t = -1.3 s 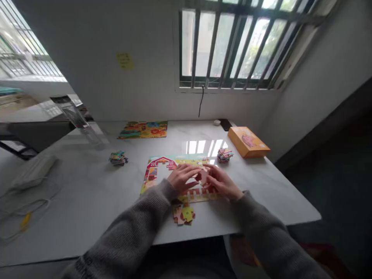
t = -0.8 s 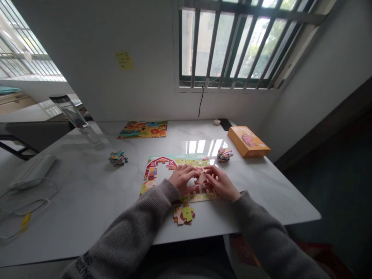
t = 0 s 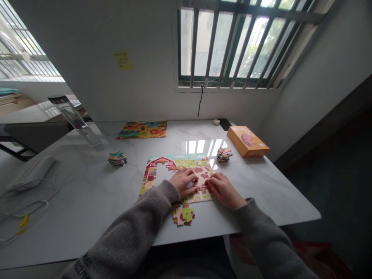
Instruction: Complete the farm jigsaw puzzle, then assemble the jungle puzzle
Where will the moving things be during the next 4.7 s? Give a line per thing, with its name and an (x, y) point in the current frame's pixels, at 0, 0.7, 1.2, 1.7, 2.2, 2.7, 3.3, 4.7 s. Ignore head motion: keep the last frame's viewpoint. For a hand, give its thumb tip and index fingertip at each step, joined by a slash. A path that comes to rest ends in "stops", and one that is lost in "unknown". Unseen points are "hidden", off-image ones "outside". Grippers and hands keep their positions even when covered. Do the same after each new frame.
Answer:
yellow-green puzzle piece: (187, 214) (187, 214) (187, 214) (187, 214) (187, 214) (188, 216) (188, 161) (181, 180)
left hand: (198, 188)/(197, 182) (197, 186)/(199, 186) (196, 188)/(201, 181) (194, 184)/(199, 182) (188, 177)/(191, 176) (180, 172)/(183, 173) (182, 163)/(182, 166) (181, 187)/(185, 180)
right hand: (210, 183)/(205, 184) (209, 185)/(204, 184) (207, 188)/(200, 182) (205, 192)/(199, 182) (201, 195)/(195, 189) (187, 224)/(188, 211) (189, 159)/(193, 161) (194, 162)/(193, 161)

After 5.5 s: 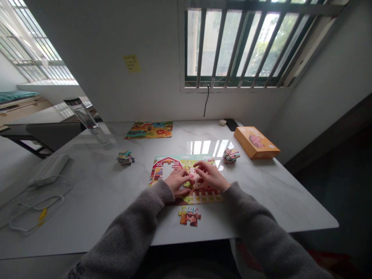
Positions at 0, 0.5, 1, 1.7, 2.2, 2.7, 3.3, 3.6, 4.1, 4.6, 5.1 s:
red, white and yellow puzzle piece: (189, 216) (189, 216) (189, 216) (187, 223) (187, 165) (185, 175) (185, 166) (179, 166) (169, 171) (172, 175) (175, 176)
left hand: (189, 190)/(192, 185) (189, 188)/(194, 185) (188, 188)/(191, 184) (186, 179)/(189, 178) (180, 163)/(182, 164) (185, 168)/(185, 168) (186, 172)/(187, 161) (180, 171)/(180, 164) (173, 175)/(171, 172) (172, 181)/(174, 174) (172, 180)/(176, 175)
right hand: (196, 170)/(193, 168) (199, 180)/(197, 183) (198, 199)/(196, 198) (194, 223)/(196, 214) (192, 165)/(190, 161) (186, 175)/(193, 179) (192, 166)/(194, 174) (194, 165)/(191, 164) (195, 169)/(190, 165) (195, 172)/(189, 168) (193, 173)/(188, 170)

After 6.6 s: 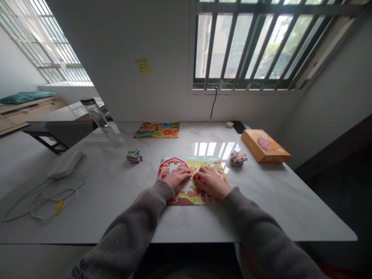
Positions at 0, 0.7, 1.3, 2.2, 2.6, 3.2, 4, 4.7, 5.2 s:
left hand: (187, 179)/(193, 177) (181, 175)/(187, 174) (181, 176)/(187, 174) (182, 176)/(188, 175) (182, 176)/(188, 175) (191, 178)/(196, 168) (192, 174)/(193, 171) (192, 176)/(192, 163) (193, 175)/(190, 169)
right hand: (197, 179)/(195, 179) (236, 157)/(237, 154) (239, 158)/(242, 156) (239, 159)/(242, 156) (241, 160)/(242, 156) (199, 177)/(199, 173) (199, 175)/(197, 175) (201, 179)/(194, 169) (200, 172)/(201, 173)

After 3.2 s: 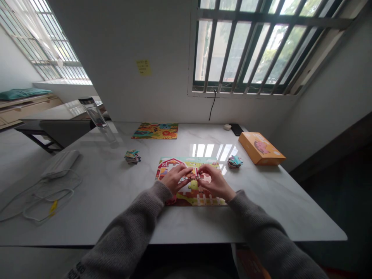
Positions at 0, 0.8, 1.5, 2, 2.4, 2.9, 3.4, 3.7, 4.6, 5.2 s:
red barn window puzzle piece: (191, 176) (191, 176) (190, 180) (194, 176) (193, 176) (184, 170) (187, 173) (189, 172) (192, 175) (180, 178)
teal and yellow puzzle piece: (194, 173) (193, 173) (189, 171) (198, 168) (198, 170) (211, 173) (212, 176) hidden hidden (214, 174)
left hand: (189, 179)/(194, 170) (190, 176)/(191, 172) (191, 177)/(191, 165) (191, 176)/(188, 170) (191, 179)/(190, 171) (182, 167)/(179, 168) (186, 171)/(183, 173) (186, 172)/(184, 176) (188, 185)/(186, 176) (178, 188)/(177, 176)
right hand: (197, 178)/(198, 174) (197, 177)/(196, 176) (199, 180)/(192, 171) (198, 174)/(200, 174) (200, 170)/(203, 175) (213, 166)/(215, 172) (209, 167)/(208, 168) (192, 171)/(198, 178) (195, 170)/(198, 176) (195, 174)/(193, 174)

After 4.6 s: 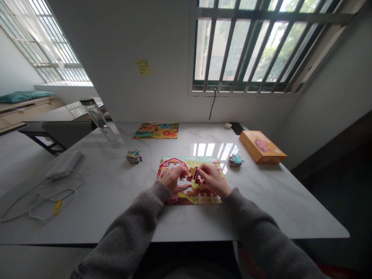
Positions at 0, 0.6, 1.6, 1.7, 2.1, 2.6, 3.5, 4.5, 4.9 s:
red barn window puzzle piece: (193, 174) (181, 178) (187, 180) (189, 178) (191, 178) (185, 175) (187, 172) (172, 166) (172, 166)
left hand: (189, 184)/(187, 175) (179, 187)/(178, 175) (187, 190)/(184, 176) (187, 190)/(183, 180) (184, 191)/(191, 177) (184, 183)/(184, 170) (161, 175)/(166, 173) (166, 176)/(171, 169) (171, 180)/(175, 169)
right hand: (196, 169)/(199, 175) (196, 173)/(194, 173) (192, 178)/(189, 172) (193, 176)/(192, 170) (193, 179)/(189, 171) (194, 182)/(189, 173) (191, 176)/(190, 169) (177, 169)/(175, 166) (178, 172)/(175, 168)

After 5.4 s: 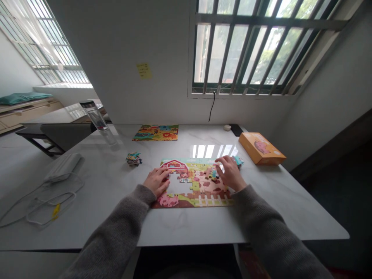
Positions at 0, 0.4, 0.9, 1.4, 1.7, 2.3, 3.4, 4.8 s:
teal and yellow puzzle piece: (214, 174) (215, 175) (214, 173) (215, 174) (207, 174) (188, 177) (179, 167) (173, 175)
left hand: (168, 181)/(172, 172) (167, 181)/(171, 173) (168, 180)/(172, 173) (168, 180)/(172, 174) (174, 178)/(178, 174) (185, 178)/(180, 178) (176, 172)/(174, 167) (166, 183)/(169, 178)
right hand: (217, 165)/(215, 164) (213, 180)/(211, 174) (214, 177)/(213, 170) (216, 178)/(213, 173) (208, 179)/(207, 170) (194, 184)/(189, 174) (201, 175)/(198, 166) (199, 181)/(194, 179)

